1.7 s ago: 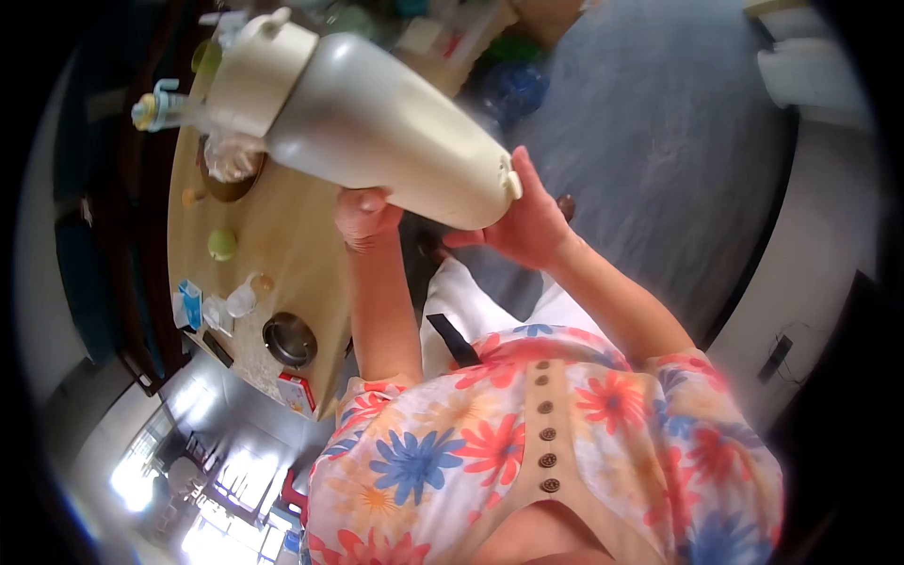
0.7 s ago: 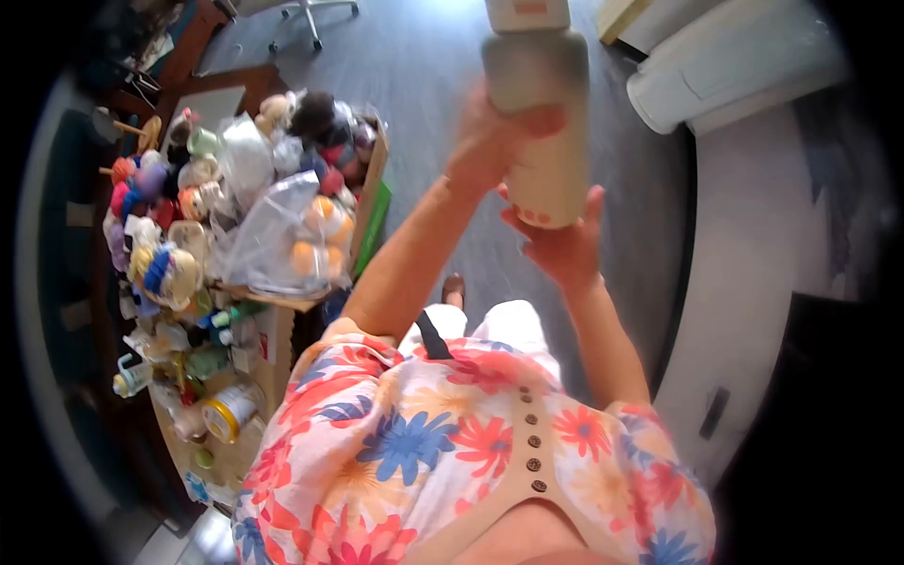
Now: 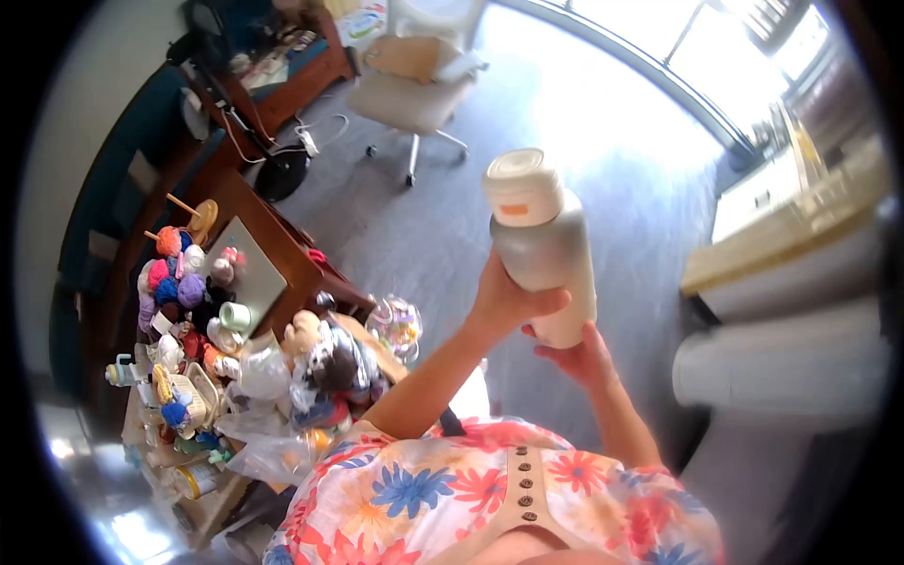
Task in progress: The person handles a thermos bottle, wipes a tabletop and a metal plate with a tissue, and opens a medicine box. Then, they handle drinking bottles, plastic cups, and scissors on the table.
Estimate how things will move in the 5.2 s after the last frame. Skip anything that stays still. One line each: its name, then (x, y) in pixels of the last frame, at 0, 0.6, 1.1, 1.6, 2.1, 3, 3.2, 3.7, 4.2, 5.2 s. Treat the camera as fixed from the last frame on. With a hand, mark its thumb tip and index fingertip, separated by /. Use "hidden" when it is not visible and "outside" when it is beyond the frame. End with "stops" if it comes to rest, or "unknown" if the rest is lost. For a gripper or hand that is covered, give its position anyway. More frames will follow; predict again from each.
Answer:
cream and grey thermos bottle: (544, 247) (466, 52) (322, 43) (277, 23) outside (261, 11) (262, 13) outside outside outside
white charging cable: hidden hidden hidden hidden hidden hidden (314, 3) outside outside outside
left hand: (566, 294)/(547, 226) (474, 46)/(458, 39) (330, 29)/(323, 35) (281, 16)/(279, 20) outside/(281, 0) (266, 9)/(264, 11) (265, 12)/(262, 13) outside outside outside
right hand: (593, 319)/(550, 296) (506, 74)/(498, 86) (367, 36)/(366, 44) (309, 19)/(308, 24) outside (306, 12)/(305, 13) (307, 12)/(308, 14) outside outside outside

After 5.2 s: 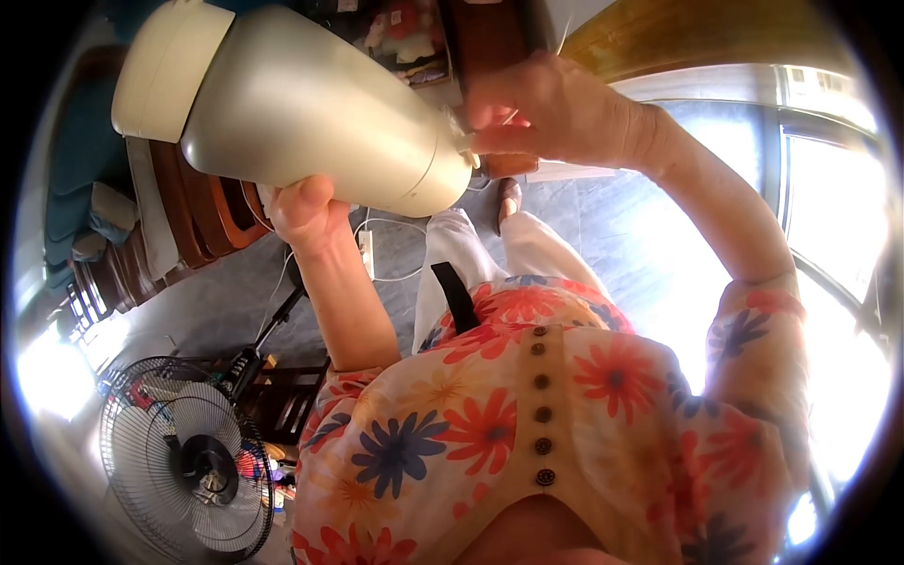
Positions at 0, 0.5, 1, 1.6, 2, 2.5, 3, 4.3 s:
cream and grey thermos bottle: (294, 110) (322, 111) outside (482, 0) (488, 4) (488, 11) (477, 14) hidden
white charging cable: (566, 31) (552, 36) outside outside outside outside outside hidden
left hand: (318, 182)/(307, 133) (356, 162)/(333, 107) (482, 17)/outside (513, 16)/outside (511, 24)/outside (390, 103)/(363, 87) (365, 171)/(351, 156) (474, 393)/(472, 394)
right hand: (487, 136)/(500, 124) (476, 142)/(485, 135) (446, 8)/outside (488, 5)/outside (494, 11)/outside outside outside (371, 344)/(354, 339)

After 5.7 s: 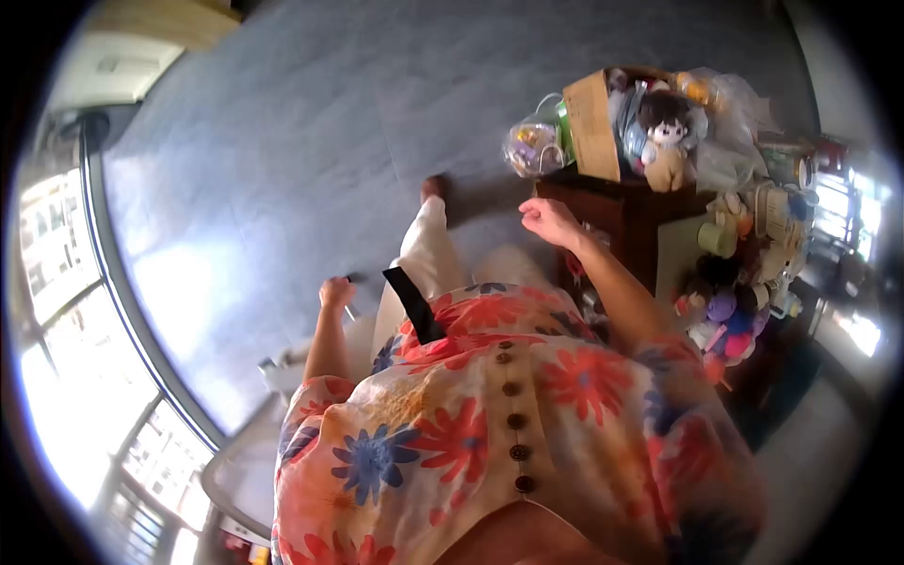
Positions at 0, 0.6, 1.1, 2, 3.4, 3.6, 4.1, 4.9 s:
round metal plate: hidden (829, 73) hidden hidden (787, 169) (790, 149) (796, 132) (795, 133)
crumpled white tissue: hidden hidden (779, 160) (779, 160) (771, 165) (767, 164) (791, 134) (782, 198)
left hand: (350, 285)/(347, 283) outside outside outside (803, 160)/(801, 159) (809, 143)/(807, 146) (783, 116)/(782, 119) (785, 117)/(783, 118)
right hand: (526, 220)/(524, 210) (598, 21)/(593, 21) (679, 10)/(677, 14) (775, 116)/(775, 125) (774, 162)/(772, 167) (770, 162)/(769, 167) (792, 136)/(793, 139) (783, 190)/(782, 192)

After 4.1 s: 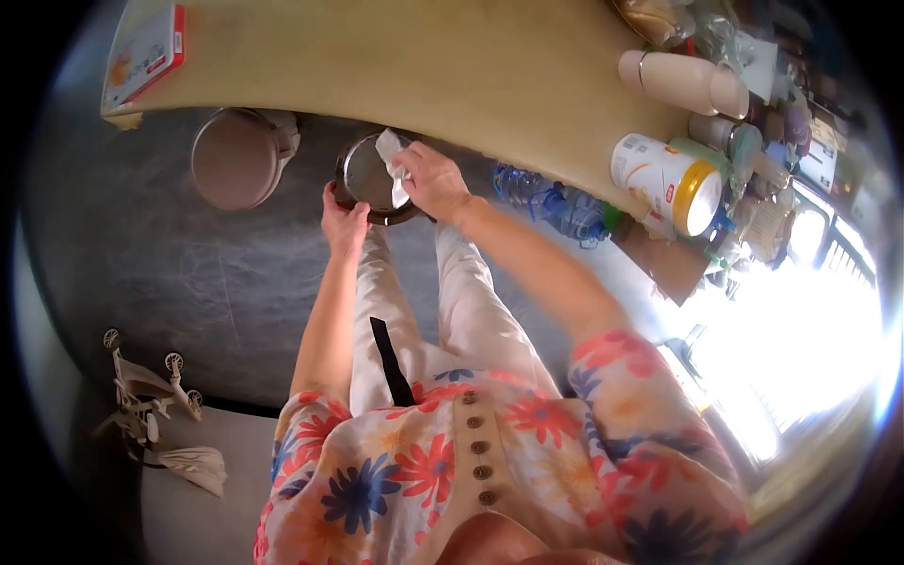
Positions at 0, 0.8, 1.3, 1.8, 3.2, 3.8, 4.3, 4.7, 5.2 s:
round metal plate: (376, 177) (297, 157) (239, 160) (211, 151) (219, 156) (219, 165) (219, 165) (193, 161) (203, 167)
crumpled white tissue: (393, 162) (545, 15) outside outside (382, 2) (382, 2) outside outside (272, 49)
left hand: (363, 204)/(337, 183) (326, 195)/(301, 182) (284, 189)/(263, 186) (258, 179)/(239, 177) (272, 203)/(250, 201) (262, 201)/(241, 198) (255, 198)/(235, 197) (223, 190)/(208, 197) (228, 201)/(212, 203)
right hand: (420, 166)/(411, 153) (523, 24)/(520, 18) outside outside outside outside (389, 13)/outside outside (262, 59)/(252, 55)

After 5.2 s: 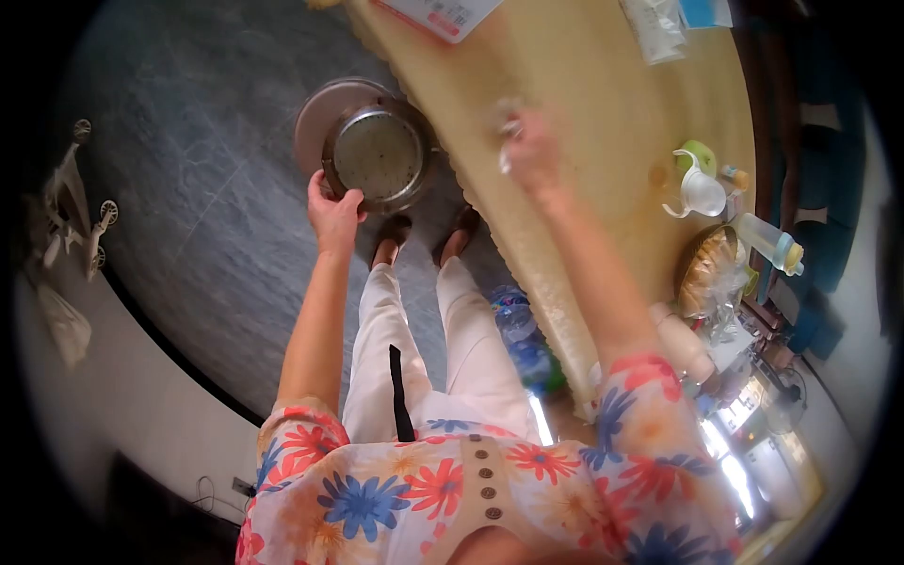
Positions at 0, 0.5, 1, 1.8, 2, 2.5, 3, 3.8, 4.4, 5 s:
round metal plate: (380, 155) (406, 195) (524, 116) (519, 111) (519, 111) (519, 111) (519, 111) (519, 112) (362, 157) (372, 142)
crumpled white tissue: (508, 130) (612, 60) (608, 59) (606, 59) (607, 59) (609, 57) (611, 58) (607, 58) (467, 70) (471, 111)
white and red medicine box: (441, 16) (441, 16) (441, 16) (437, 7) outside (288, 167) (332, 148) (326, 109) stops
left hand: (355, 194)/(329, 172) (367, 233)/(343, 194) (483, 127)/(467, 90) outside outside (257, 178)/(259, 170) (309, 154)/(295, 147) (478, 128)/(460, 109) (321, 178)/(308, 161) (332, 161)/(319, 143)
right hand: (503, 135)/(501, 123) (582, 97)/(599, 77) (580, 99)/(597, 78) (579, 102)/(599, 76) (578, 101)/(599, 76) (580, 99)/(597, 77) (581, 100)/(598, 78) (600, 94)/(615, 71) (483, 71)/(481, 64) (485, 124)/(493, 116)

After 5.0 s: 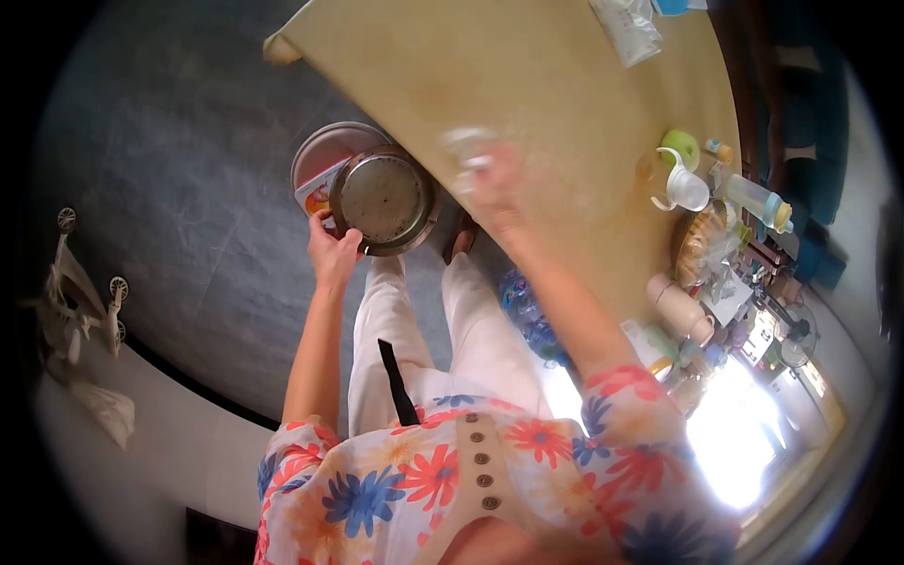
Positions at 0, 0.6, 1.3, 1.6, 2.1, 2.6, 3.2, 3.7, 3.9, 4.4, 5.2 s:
round metal plate: (383, 201) (348, 176) (316, 159) (311, 155) (336, 169) (491, 68) (488, 59) (489, 61) (479, 95) (420, 245) (483, 55)
crumpled white tissue: (468, 153) (439, 21) (312, 121) outside (551, 198) (598, 265) (553, 187) (592, 284) (592, 283) (469, 218) (619, 200)
left hand: (353, 230)/(333, 212) (323, 211)/(305, 196) (295, 194)/(277, 184) (287, 195)/(269, 186) (299, 205)/(284, 179) (465, 89)/(454, 78) (389, 148)/(376, 135) (468, 84)/(444, 64) (445, 118)/(439, 94) (387, 262)/(388, 238) (453, 69)/(445, 51)
right hand: (484, 168)/(490, 159) (456, 31)/(458, 24) (335, 99)/(323, 96) outside (567, 210)/(565, 200) (611, 276)/(613, 271) (581, 220)/(580, 212) (600, 291)/(604, 292) (600, 289)/(604, 291) (501, 229)/(496, 224) (548, 346)/(547, 335)

